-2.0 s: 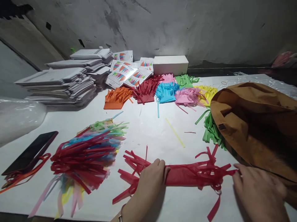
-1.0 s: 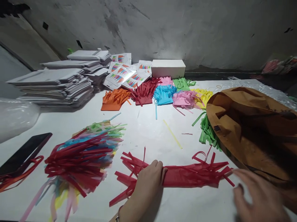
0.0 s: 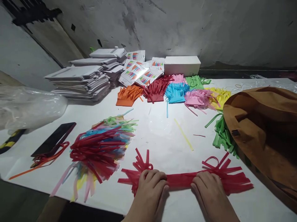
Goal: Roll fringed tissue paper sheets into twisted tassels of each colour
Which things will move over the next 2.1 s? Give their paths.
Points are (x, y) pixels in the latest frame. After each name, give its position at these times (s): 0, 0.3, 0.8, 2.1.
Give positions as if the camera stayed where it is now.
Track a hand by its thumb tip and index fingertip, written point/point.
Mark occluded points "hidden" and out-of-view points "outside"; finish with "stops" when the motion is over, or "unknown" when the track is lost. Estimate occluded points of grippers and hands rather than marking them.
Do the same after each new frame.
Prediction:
left hand: (165, 182)/(169, 186) (162, 173)/(164, 179) (167, 178)/(170, 177) (169, 182)/(172, 186)
right hand: (196, 181)/(193, 187) (191, 170)/(193, 181) (187, 183)/(181, 187) (186, 183)/(182, 192)

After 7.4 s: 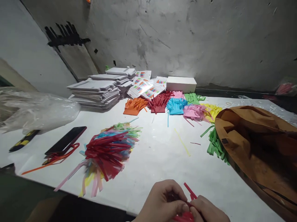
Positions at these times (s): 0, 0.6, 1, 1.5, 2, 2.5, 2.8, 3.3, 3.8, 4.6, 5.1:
red fringed tissue sheet: (187, 213) (148, 183) (127, 167) (106, 151) stops

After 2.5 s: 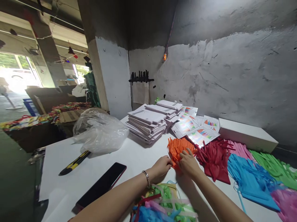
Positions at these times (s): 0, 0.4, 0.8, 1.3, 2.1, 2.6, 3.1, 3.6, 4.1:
stack of orange fringed tissue sheets: (180, 150) (180, 152) (182, 152) (182, 152) (182, 152) (182, 151) (184, 151) (165, 129) hidden
left hand: (175, 165)/(175, 162) (175, 164)/(174, 161) (173, 161)/(171, 159) (172, 161)/(171, 159) (174, 161)/(173, 158) (176, 155)/(175, 152) (180, 149)/(180, 145) (160, 106)/(162, 106) unknown
right hand: (176, 163)/(178, 160) (178, 160)/(180, 156) (174, 165)/(175, 161) (171, 165)/(172, 161) (171, 165)/(173, 161) (179, 168)/(181, 165) unknown

